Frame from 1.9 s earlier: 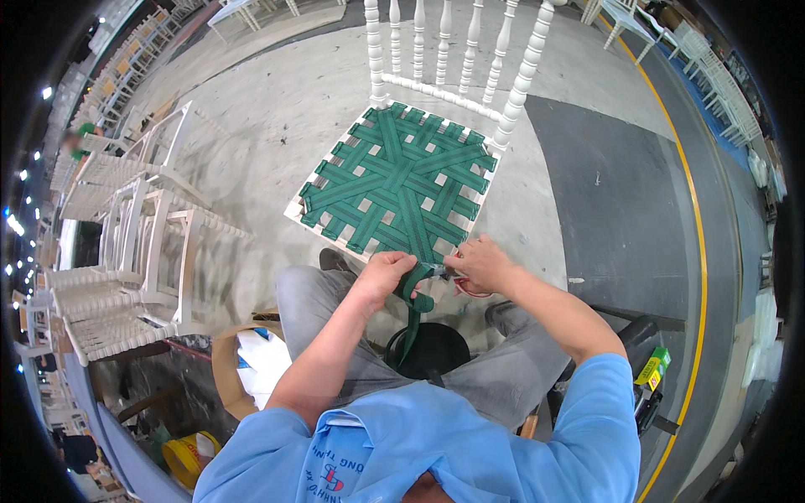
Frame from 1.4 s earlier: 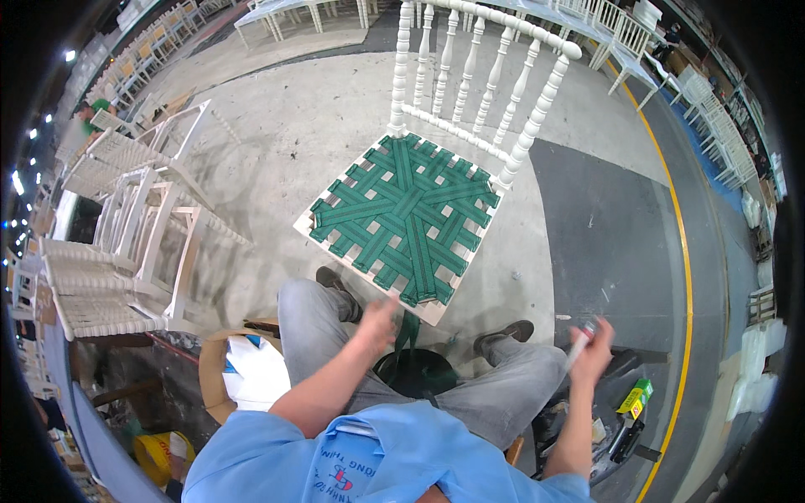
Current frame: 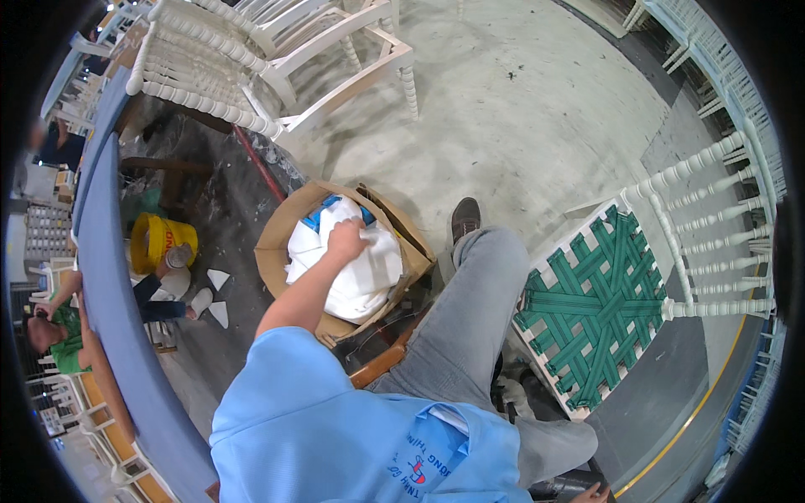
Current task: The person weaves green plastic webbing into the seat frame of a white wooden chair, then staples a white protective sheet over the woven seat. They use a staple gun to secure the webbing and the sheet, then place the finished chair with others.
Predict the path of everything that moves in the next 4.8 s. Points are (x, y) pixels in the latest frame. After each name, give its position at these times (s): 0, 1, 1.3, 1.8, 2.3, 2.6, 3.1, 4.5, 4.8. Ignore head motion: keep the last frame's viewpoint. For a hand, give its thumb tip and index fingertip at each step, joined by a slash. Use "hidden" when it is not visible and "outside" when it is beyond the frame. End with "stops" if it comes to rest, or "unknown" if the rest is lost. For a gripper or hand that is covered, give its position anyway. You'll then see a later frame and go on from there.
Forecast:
white protective sheet: (358, 262) (347, 254) (343, 261) (350, 284) (417, 298) (565, 295) (692, 262) (679, 310) (601, 328)
left hand: (369, 238)/(363, 228) (334, 225)/(334, 221) (336, 249)/(326, 248) (341, 283)/(322, 281) (284, 323)/(268, 228) (583, 154)/(585, 133) unknown
right hand: (602, 480)/(606, 486) (619, 457)/(627, 455) (610, 375)/(617, 366) (407, 260)/(408, 199) (476, 269)/(469, 251) (730, 303)/(736, 264) (749, 283)/(747, 275) (640, 398)/(644, 393) (591, 402)/(593, 398)

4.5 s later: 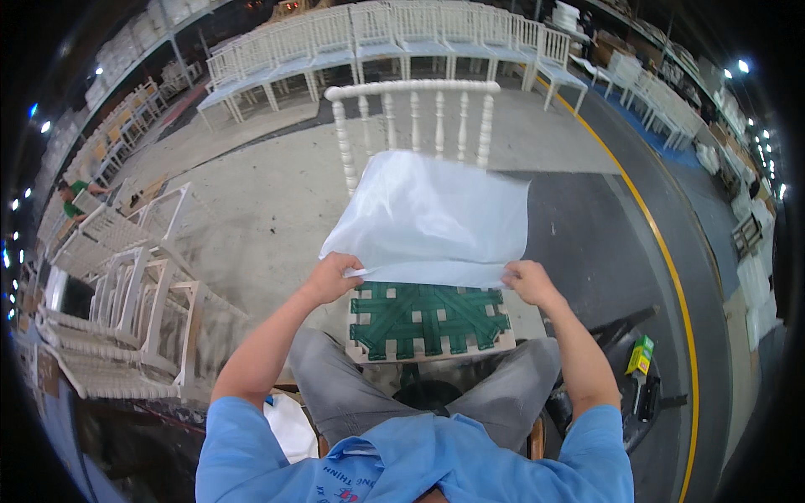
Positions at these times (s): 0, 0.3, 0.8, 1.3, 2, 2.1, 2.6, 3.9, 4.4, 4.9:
white protective sheet: (428, 224) (427, 295) (429, 313) (415, 293) (415, 279) (427, 278) (422, 280) (416, 283) (411, 282) (410, 280)
yellow pneumatic staple gun: hidden (602, 396) (602, 396) (602, 396) (602, 396) (602, 396) (602, 409) (516, 318) (509, 281) (496, 257)
left hand: (361, 282)/(360, 270) (361, 342)/(369, 331) (385, 294)/(382, 291) (349, 288)/(331, 294) (355, 268)/(336, 261) (435, 301)/(430, 279) (480, 323)/(481, 297) (489, 329)/(487, 301) (474, 284)/(477, 265) (473, 282)/(475, 264)
right hand: (505, 278)/(505, 273) (498, 325)/(496, 322) (498, 349)/(493, 345) (493, 313)/(504, 308) (479, 292)/(480, 298) (501, 291)/(499, 293) (596, 411)/(603, 415) (521, 335)/(504, 317) (514, 300)/(497, 282) (502, 279)/(487, 263)

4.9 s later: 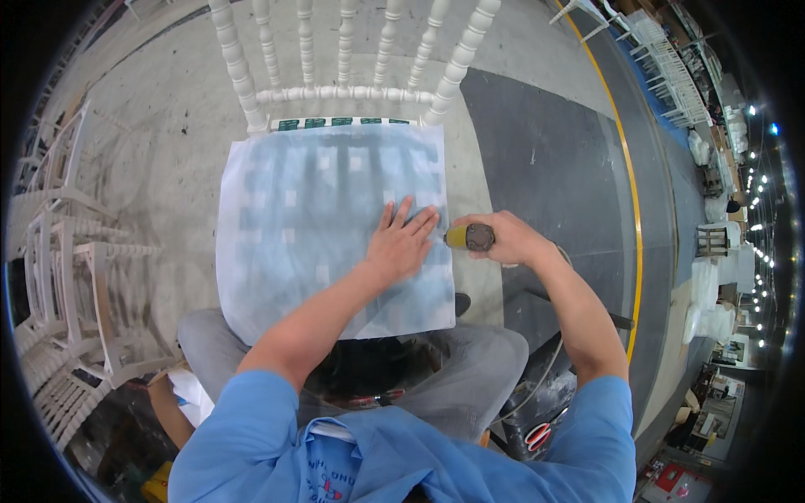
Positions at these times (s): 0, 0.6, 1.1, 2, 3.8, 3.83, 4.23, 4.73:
white wooden spindle-back chair: (340, 180) (340, 180) (340, 180) (348, 177) (355, 161) stops
white protective sheet: (337, 229) (340, 224) (342, 228) (349, 229) (368, 206) (368, 207) (362, 201) (365, 199)
yellow pneumatic staple gun: (475, 236) (476, 182) (471, 146) (550, 214) (521, 321) (521, 316) (479, 303) (434, 322)
left hand: (428, 242)/(436, 214) (424, 201)/(431, 173) (422, 172)/(427, 148) (262, 221)/(232, 205) (288, 296)/(288, 305) (287, 296)/(287, 304) (283, 290)/(285, 295) (290, 290)/(290, 296)
right hand: (474, 257)/(456, 226) (471, 209)/(463, 180) (464, 175)/(466, 160) (514, 202)/(518, 195) (502, 280)/(504, 280) (499, 278)/(501, 279) (463, 275)/(467, 275) (419, 290)/(428, 290)

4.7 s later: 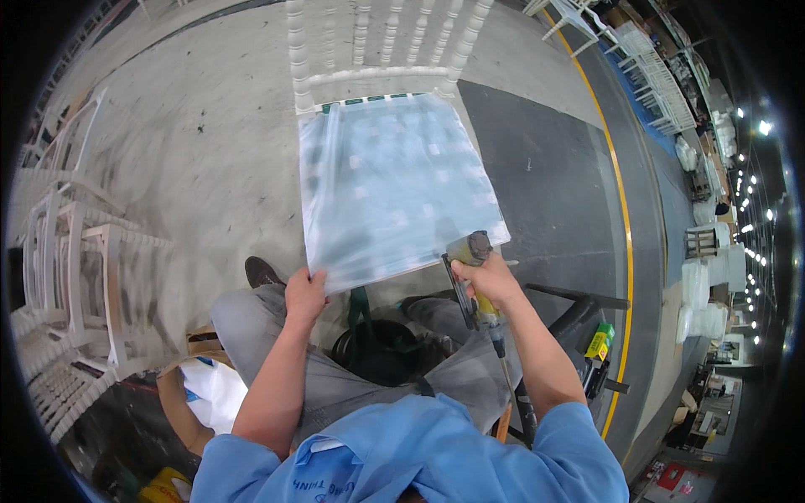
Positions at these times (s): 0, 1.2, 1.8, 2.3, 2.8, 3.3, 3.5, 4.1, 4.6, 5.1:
yellow pneumatic staple gun: (475, 277) (401, 309) (564, 379) (538, 357) (558, 373) (540, 361) (530, 360) stops
strip of metal staples: hidden hidden hidden (597, 376) (597, 376) (593, 388) (577, 408) (557, 414) (578, 397) (555, 347)
strip of metal staples: hidden hidden hidden (597, 382) (597, 382) (591, 381) (574, 394) stops
left hand: (323, 270)/(320, 278) (327, 271)/(320, 281) (304, 269)/(301, 272) (523, 359)/(525, 365) (552, 374)/(551, 371) (534, 386)/(537, 353) (528, 377)/(529, 346) (525, 376)/(529, 344) (526, 378)/(527, 342) (538, 389)/(540, 352)
right hand: (450, 264)/(455, 265) (379, 295)/(384, 294) (582, 359)/(574, 357) (567, 338)/(537, 323) (573, 346)/(551, 345) (589, 395)/(584, 397) (592, 406)/(584, 408) (554, 415)/(554, 418) (564, 401)/(563, 398) (545, 359)/(545, 354)

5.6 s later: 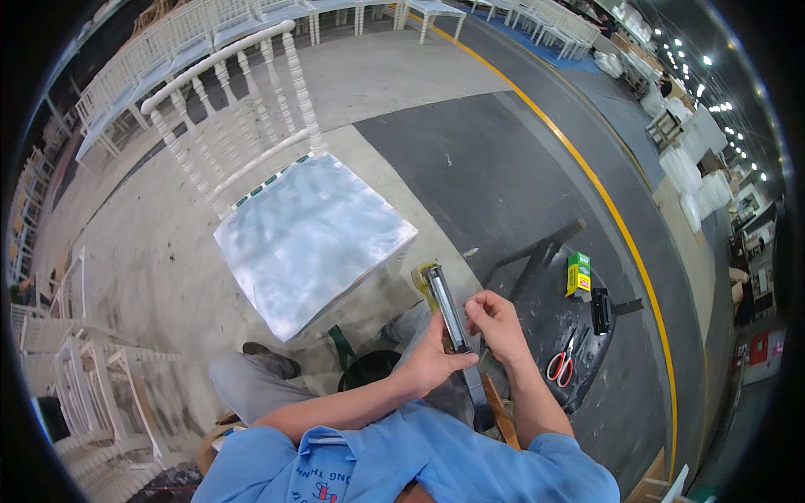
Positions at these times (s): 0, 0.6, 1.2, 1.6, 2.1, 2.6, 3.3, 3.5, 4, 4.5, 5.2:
yellow pneumatic staple gun: (447, 314) (440, 320) (452, 302) (430, 294) (409, 284) (394, 271) (355, 279) (344, 292) (314, 316) (332, 310) (543, 332)
left hand: (477, 357)/(459, 301) (470, 358)/(456, 309) (450, 330)/(446, 312) (441, 319)/(440, 305) (391, 310)/(397, 307) (296, 325)/(301, 330) (293, 329)/(292, 335) (294, 329)/(294, 335) (295, 329)/(293, 334) (283, 331)/(281, 333) (252, 258)/(273, 263)
right hand: (468, 301)/(469, 305) (445, 292)/(451, 290) (487, 263)/(463, 275) (467, 261)/(448, 279) (451, 259)/(444, 258) (403, 258)/(406, 258) (359, 277)/(369, 274) (345, 290)/(356, 283) (315, 314)/(326, 307) (342, 300)/(348, 301) (560, 316)/(555, 324)

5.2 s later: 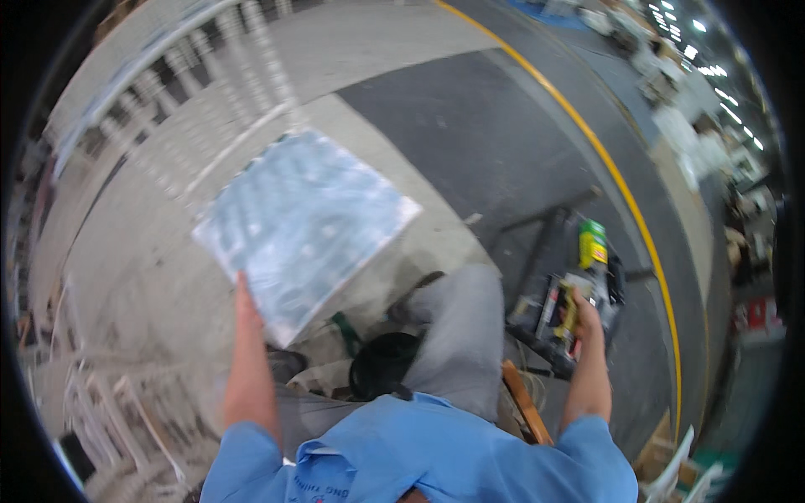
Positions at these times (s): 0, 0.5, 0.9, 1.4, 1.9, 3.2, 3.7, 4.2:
white wooden spindle-back chair: (279, 201) (286, 221) (262, 249) (255, 243) stops
left hand: (256, 255)/(278, 256) (262, 291)/(281, 286) (309, 294)/(333, 291) (264, 301)/(266, 306) (260, 308)/(269, 322) (246, 309)/(236, 311) (249, 317)/(236, 310) (383, 290)/(378, 278)
right hand: (579, 297)/(573, 304) (371, 264)/(376, 271) (369, 210)/(372, 209) (394, 278)/(401, 279) (395, 284)/(400, 286) (394, 280)/(387, 272) (394, 282)/(392, 280) (397, 278)/(394, 276)

